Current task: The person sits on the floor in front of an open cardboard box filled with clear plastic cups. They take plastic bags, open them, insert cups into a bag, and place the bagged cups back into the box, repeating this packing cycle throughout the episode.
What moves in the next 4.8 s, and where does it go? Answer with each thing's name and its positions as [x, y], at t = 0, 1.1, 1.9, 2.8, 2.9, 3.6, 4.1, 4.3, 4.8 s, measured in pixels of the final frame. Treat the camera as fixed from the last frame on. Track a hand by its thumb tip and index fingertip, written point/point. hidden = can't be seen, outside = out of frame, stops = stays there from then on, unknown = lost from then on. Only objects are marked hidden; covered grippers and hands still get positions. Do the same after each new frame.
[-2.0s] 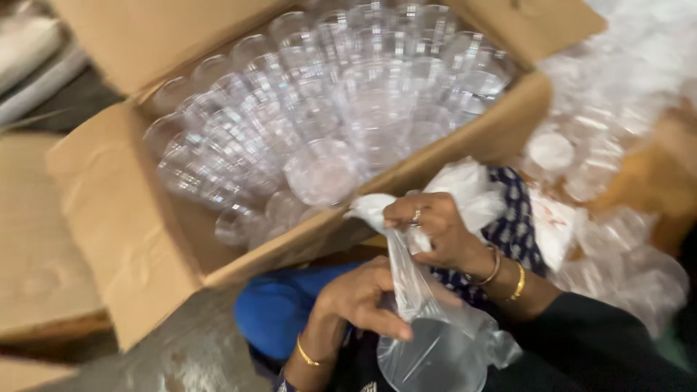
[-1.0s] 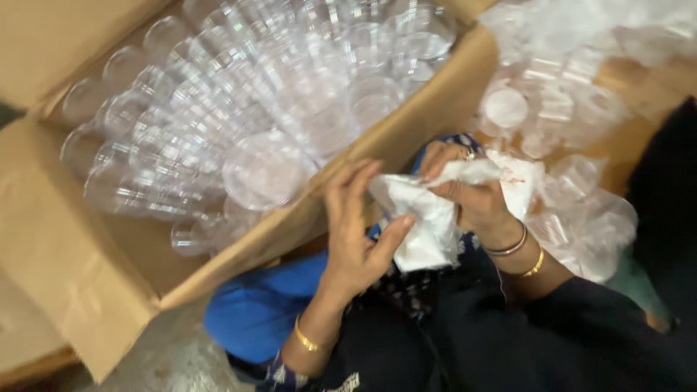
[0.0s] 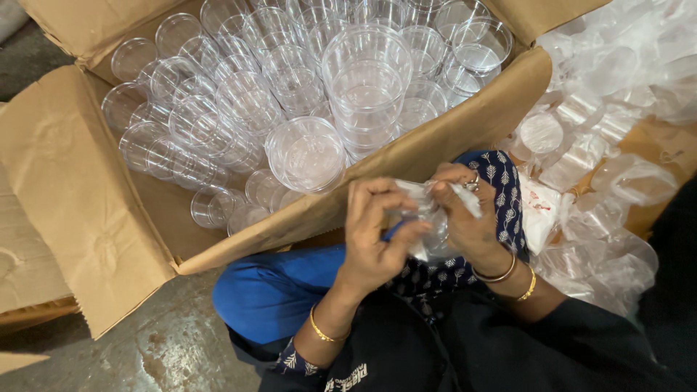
bundle of thin white plastic bags: [433, 218] [430, 223] [445, 242] [513, 209] [513, 196] [484, 193] [491, 223] [489, 245] [580, 171]
clear plastic cup: [367, 70] [367, 70] [367, 70] [367, 70] [367, 70] [460, 154] [467, 207] [459, 229] [527, 158]
thin clear plastic bag: hidden [418, 217] [432, 236] [457, 206] [457, 177] [440, 191] [452, 210] [443, 228] [538, 151]
left hand: [419, 218]/[407, 205] [389, 213]/[381, 218] [407, 240]/[405, 246] [413, 206]/[406, 203] [418, 169]/[401, 156] [405, 172]/[388, 141] [400, 203]/[416, 182] [402, 199]/[419, 192] [431, 209]/[436, 189]
right hand: [433, 189]/[430, 191] [442, 191]/[441, 205] [457, 207]/[448, 211] [499, 191]/[512, 193] [494, 156]/[495, 152] [477, 169]/[488, 142] [486, 161]/[472, 156] [472, 171]/[464, 172] [597, 129]/[600, 128]

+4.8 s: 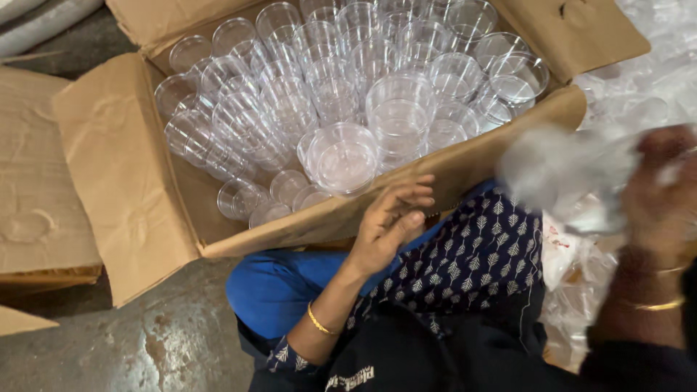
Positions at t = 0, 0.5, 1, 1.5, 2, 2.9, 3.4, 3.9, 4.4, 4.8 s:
bundle of thin white plastic bags: [604, 196] [498, 212] [450, 246] [461, 239] [457, 237] [462, 242] [450, 251] [426, 265] [502, 199] [453, 201]
thin clear plastic bag: hidden hidden hidden hidden hidden hidden hidden [404, 271] [371, 212] [357, 190]
left hand: [418, 218]/[427, 195] [431, 220]/[428, 194] [422, 216]/[419, 209] [418, 212]/[409, 208] [425, 221]/[415, 218] [446, 234]/[436, 221] [417, 238]/[412, 225] [369, 259]/[360, 245] [321, 214]/[311, 200] [325, 176]/[314, 160]
right hand: [630, 148]/[634, 148] [508, 197]/[526, 162] [446, 217]/[458, 206] [452, 212]/[464, 201] [442, 214]/[445, 206] [452, 212]/[452, 225] [463, 194]/[449, 212] [418, 235]/[444, 246] [422, 188]/[430, 193] [394, 159]/[389, 154]

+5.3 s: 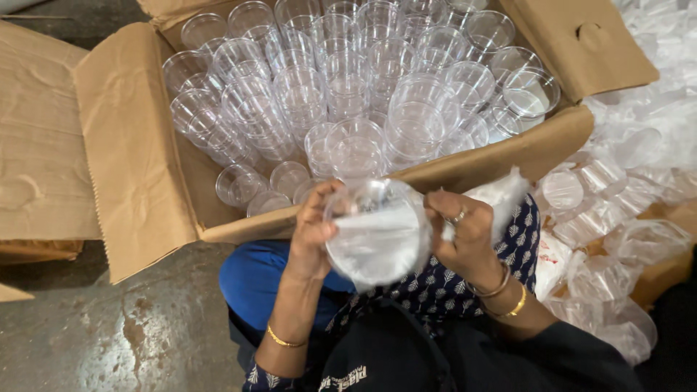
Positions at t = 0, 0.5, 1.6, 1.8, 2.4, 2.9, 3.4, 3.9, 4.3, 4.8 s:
bundle of thin white plastic bags: [499, 201] [483, 199] [557, 242] [521, 298] [477, 255] [477, 244] [467, 256] [465, 264] [481, 269] [534, 261]
clear plastic cup: [376, 231] [429, 326] hidden hidden hidden hidden hidden hidden hidden hidden
thin clear plastic bag: [377, 242] [416, 299] hidden hidden hidden hidden hidden hidden hidden hidden
thin clear plastic bag: hidden hidden hidden hidden hidden hidden hidden [444, 240] [449, 265] [463, 246]
left hand: [329, 228]/[341, 185] [409, 328]/[434, 290] [433, 265]/[437, 254] [429, 267]/[434, 257] [424, 234]/[418, 224] [460, 255]/[442, 236] [419, 235]/[417, 232] [412, 245]/[421, 245] [394, 242]/[390, 245] [399, 222]/[396, 209]
right hand: [427, 203]/[425, 204] [427, 212]/[425, 202] [574, 323]/[563, 292] outside [470, 240]/[462, 210] [453, 222]/[456, 211] [455, 233]/[451, 218] [474, 219]/[467, 213] [494, 240]/[493, 240] [545, 223]/[550, 228]

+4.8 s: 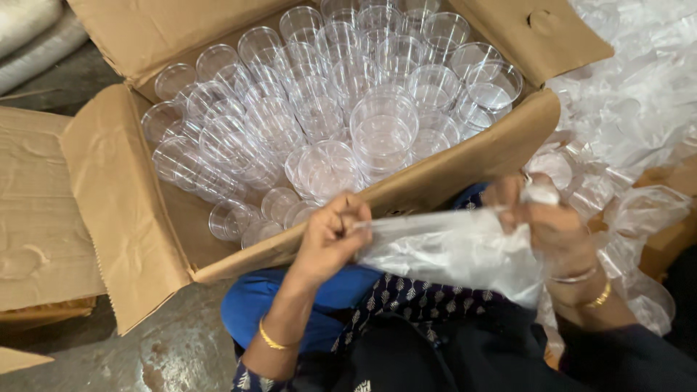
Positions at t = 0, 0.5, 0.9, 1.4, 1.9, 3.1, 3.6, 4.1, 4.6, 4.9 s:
bundle of thin white plastic bags: [506, 250] [458, 202] [493, 185] [671, 206] [533, 201] [453, 276] [455, 270] [446, 268] [440, 250] [443, 272]
clear plastic cup: [383, 122] [388, 134] [427, 319] [524, 175] hidden hidden hidden hidden hidden hidden
thin clear plastic bag: [436, 245] [394, 159] [428, 309] [521, 170] hidden hidden hidden hidden hidden hidden
thin clear plastic bag: hidden hidden hidden hidden hidden hidden hidden [428, 262] [415, 247] [406, 268]
left hand: [372, 230]/[368, 218] [368, 149]/[343, 128] [398, 286]/[428, 262] [409, 237]/[416, 229] [417, 235]/[419, 219] [426, 238]/[421, 230] [410, 236]/[407, 240] [390, 237]/[404, 243] [371, 242]/[366, 224] [368, 243]/[368, 232]
right hand: [511, 212]/[518, 216] [425, 138]/[417, 131] [427, 197]/[423, 195] [567, 159]/[567, 154] [539, 185]/[555, 152] [435, 231]/[439, 222] [432, 232]/[431, 225] [431, 230]/[430, 236] [451, 217]/[452, 229] [435, 239]/[466, 245]

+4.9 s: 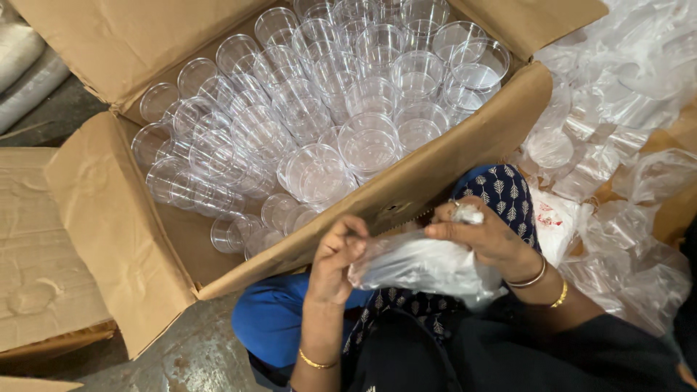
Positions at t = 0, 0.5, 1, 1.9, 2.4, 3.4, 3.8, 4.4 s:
bundle of thin white plastic bags: [441, 265] [475, 274] [448, 198] [491, 202] [691, 48] [437, 250] [432, 248] [424, 257]
clear plastic cup: [316, 173] [316, 173] [319, 176] [457, 261] hidden hidden hidden hidden
thin clear plastic bag: [403, 265] [368, 263] [328, 197] [439, 249] hidden hidden hidden hidden
left hand: [362, 243]/[362, 232] [324, 245]/[314, 231] [302, 180]/[289, 171] [378, 274]/[383, 243] [349, 248]/[353, 235] [399, 222]/[393, 220] [402, 224]/[395, 222] [388, 239]/[389, 237]
right hand: [431, 232]/[463, 235] [407, 222]/[426, 221] [368, 194]/[355, 164] [444, 190]/[447, 187] [674, 30]/outside [422, 224]/[431, 213] [419, 223]/[423, 213] [417, 216]/[412, 213]

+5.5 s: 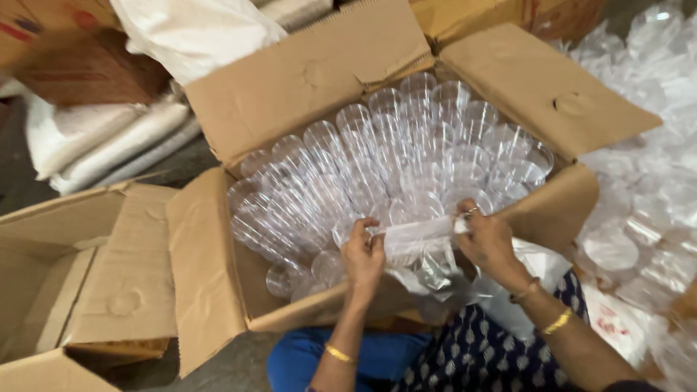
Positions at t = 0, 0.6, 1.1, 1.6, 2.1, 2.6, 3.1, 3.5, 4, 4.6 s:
bundle of thin white plastic bags: [528, 270] [509, 261] [502, 255] outside [475, 308] [462, 314] [456, 331] [458, 332] [461, 339] [485, 338]
clear plastic cup: [417, 218] [423, 242] [448, 334] [645, 182] hidden hidden hidden hidden hidden hidden
thin clear plastic bag: [423, 253] [430, 255] [447, 310] [661, 161] hidden hidden hidden hidden hidden hidden
left hand: [379, 237]/[376, 225] [389, 217]/[383, 212] [439, 310]/[462, 292] [415, 305]/[420, 289] [445, 311]/[431, 271] [422, 278]/[421, 280] [431, 295]/[422, 284] [418, 286]/[418, 283] [444, 310]/[426, 295] [442, 326]/[430, 305]
right hand: [459, 229]/[460, 213] [449, 214]/[434, 193] [447, 249]/[433, 235] outside [471, 283]/[469, 269] [449, 287]/[447, 278] [439, 291]/[439, 282] [436, 296]/[436, 288] [439, 290]/[440, 291] [437, 284]/[441, 293]

